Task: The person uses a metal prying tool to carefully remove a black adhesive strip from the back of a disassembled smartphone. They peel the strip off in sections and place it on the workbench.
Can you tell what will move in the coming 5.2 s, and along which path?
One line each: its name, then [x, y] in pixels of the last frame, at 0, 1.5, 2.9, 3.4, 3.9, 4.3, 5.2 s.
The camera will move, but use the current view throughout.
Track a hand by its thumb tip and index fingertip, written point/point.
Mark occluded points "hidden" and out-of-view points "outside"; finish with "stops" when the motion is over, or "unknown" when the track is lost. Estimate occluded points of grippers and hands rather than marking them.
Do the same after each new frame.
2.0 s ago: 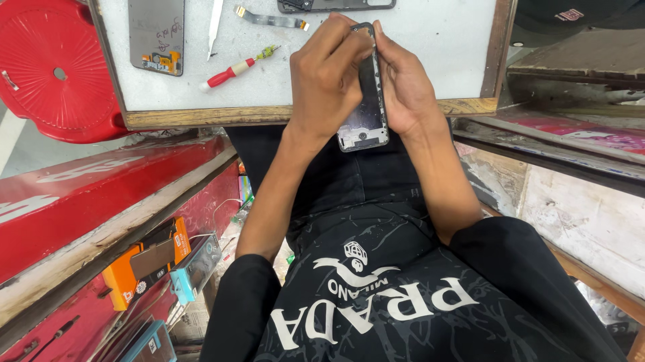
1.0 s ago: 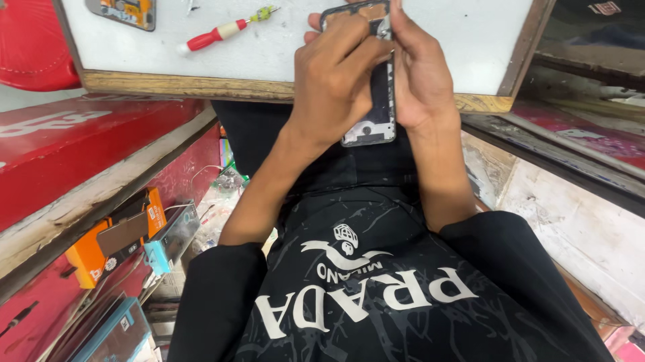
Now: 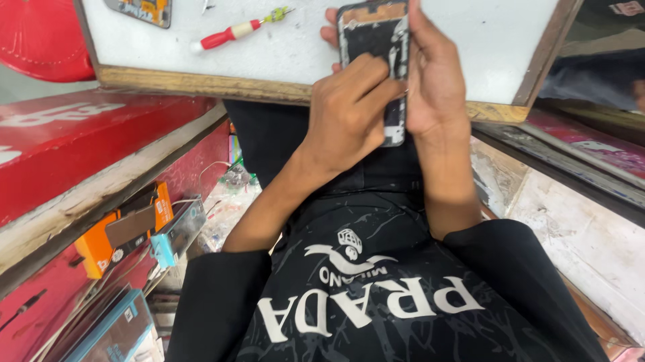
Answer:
left hand: [386, 99]/[396, 85] [386, 98]/[402, 79] [392, 81]/[402, 59] [391, 89]/[404, 64] [389, 97]/[403, 73] [386, 112]/[401, 88] [387, 109]/[401, 90]
right hand: [419, 4]/[360, 2] outside stops

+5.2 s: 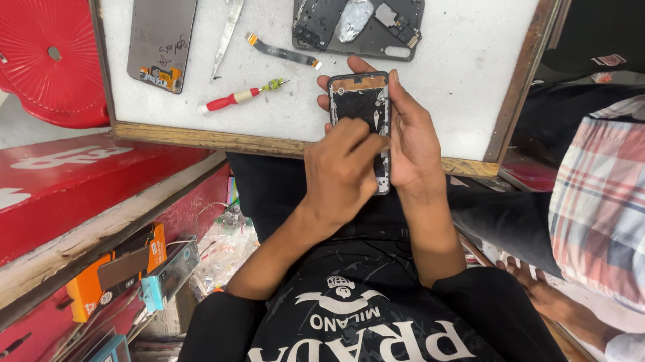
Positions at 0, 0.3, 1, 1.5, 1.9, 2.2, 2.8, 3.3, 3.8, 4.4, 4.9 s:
disassembled smartphone body: [361, 131] [364, 132] [364, 134] [364, 131] [362, 135] [364, 132] [373, 138] [381, 144] [368, 129] [364, 128] [360, 131]
long thin metal prying tool: [228, 34] [228, 34] [228, 34] [228, 34] [228, 34] [228, 34] [228, 34] [228, 34] [214, 35] [237, 24] [298, 88]
small metal scraper blade: hidden hidden hidden hidden hidden hidden [276, 113] [226, 41] [234, 7] outside outside
left hand: [369, 165]/[380, 151] [374, 186]/[389, 168] [374, 191]/[387, 178] [373, 188]/[384, 175] [358, 208]/[380, 194] [363, 199]/[381, 194] [278, 119]/[285, 96] [234, 61]/[227, 34] [224, 15]/outside [225, 40]/[218, 43] [304, 88]/[306, 85]
right hand: [397, 74]/[350, 60] [399, 73]/[352, 59] [401, 72]/[355, 57] [398, 72]/[354, 57] [399, 73]/[352, 60] [398, 71]/[352, 57] [410, 67]/[371, 53] [442, 74]/[389, 58] [374, 99]/[361, 65] [394, 81]/[358, 66] [355, 110]/[366, 74]

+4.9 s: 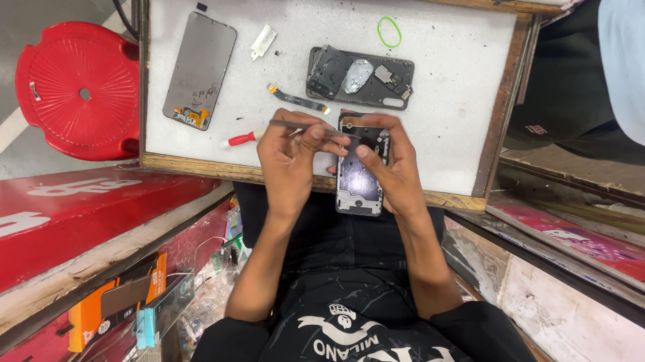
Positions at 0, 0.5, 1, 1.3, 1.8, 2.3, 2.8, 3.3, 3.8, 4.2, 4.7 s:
disassembled smartphone body: [363, 165] [365, 162] [358, 170] [359, 170] [361, 172] [364, 177] stops
long thin metal prying tool: [312, 129] [316, 156] [331, 158] [334, 156] [333, 154] [329, 152] [328, 156] [330, 161] [330, 161] [330, 164] [324, 161]
left hand: [319, 128]/[319, 127] [338, 153]/[340, 146] [349, 147]/[346, 144] [355, 145]/[351, 138] [352, 147]/[352, 137] [348, 148]/[351, 138] [347, 152]/[345, 142] [351, 154]/[347, 144] [350, 156]/[345, 147] [351, 157]/[344, 148] [342, 155]/[340, 146]
right hand: [359, 147]/[367, 119] [361, 149]/[362, 154] [360, 147]/[363, 124] [360, 148]/[358, 129] [363, 149]/[359, 130] [362, 153]/[357, 133] [362, 151]/[358, 129] [361, 153]/[358, 133] stops

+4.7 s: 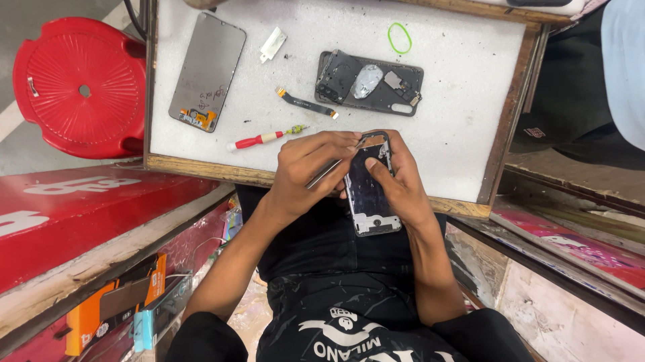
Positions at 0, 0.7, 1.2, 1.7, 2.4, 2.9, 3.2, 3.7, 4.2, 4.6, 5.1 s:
disassembled smartphone body: [371, 184] [370, 185] [371, 186] [371, 183] [367, 190] [371, 190] [370, 190] [366, 195] [382, 175] [377, 165] [378, 162]
long thin metal prying tool: [332, 167] [339, 172] [348, 181] [343, 166] [339, 164] [346, 177] [340, 186] [335, 171] [286, 151] [303, 174] [328, 185]
left hand: [350, 161]/[349, 152] [358, 163]/[357, 154] [367, 165]/[362, 157] [364, 162]/[362, 149] [365, 157]/[366, 150] [365, 163]/[364, 154] [364, 166]/[359, 157] [359, 167]/[362, 160] [311, 146]/[306, 141] [316, 158]/[314, 156] [335, 169]/[327, 164]
right hand: [368, 160]/[365, 140] [368, 162]/[367, 144] [368, 164]/[366, 144] [367, 162]/[366, 143] [362, 166]/[358, 147] [364, 169]/[359, 149] [363, 169]/[359, 149] [360, 173]/[354, 156] [360, 160]/[368, 130] [350, 160]/[350, 137] [351, 188]/[347, 148]

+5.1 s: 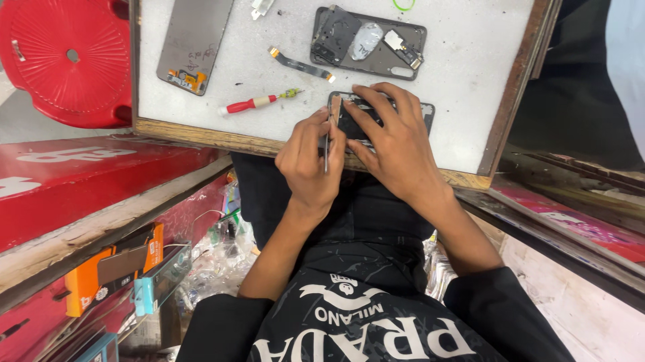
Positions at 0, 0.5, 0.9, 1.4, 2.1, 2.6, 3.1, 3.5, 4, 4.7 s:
disassembled smartphone body: [380, 121] [425, 98] [439, 93] [425, 98] [425, 106] [375, 110] [364, 115] [372, 121] [372, 116] [372, 116]
long thin metal prying tool: [328, 144] [287, 140] [289, 138] [296, 139] [295, 139] [290, 138] [301, 138] [308, 133] [295, 123] [296, 106]
left hand: [335, 126]/[326, 120] [294, 120]/[288, 127] [301, 120]/[294, 123] [309, 122]/[301, 123] [308, 123]/[301, 124] [300, 122]/[292, 124] [311, 116]/[306, 116] [318, 115]/[312, 112] [311, 113]/[308, 106] [318, 106]/[320, 97]
right hand: [352, 150]/[348, 105] [424, 103]/[406, 62] [481, 67]/[429, 45] [417, 86]/[429, 45] [421, 98]/[443, 59] [357, 130]/[352, 98] [338, 143]/[335, 107] [353, 150]/[337, 124] [360, 152]/[334, 127] [366, 149]/[336, 127]

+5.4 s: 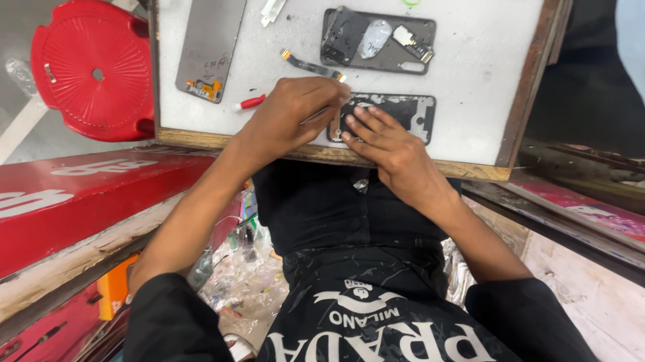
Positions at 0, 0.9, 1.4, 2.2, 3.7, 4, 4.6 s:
long thin metal prying tool: [319, 114] [313, 111] [308, 114] [312, 116] [342, 116] [349, 115] [373, 114]
left hand: [334, 108]/[337, 98] [335, 113]/[345, 93] [328, 113]/[331, 100] [330, 112]/[332, 101] [356, 115]/[361, 100] [366, 111]/[367, 101] [385, 111]/[383, 102]

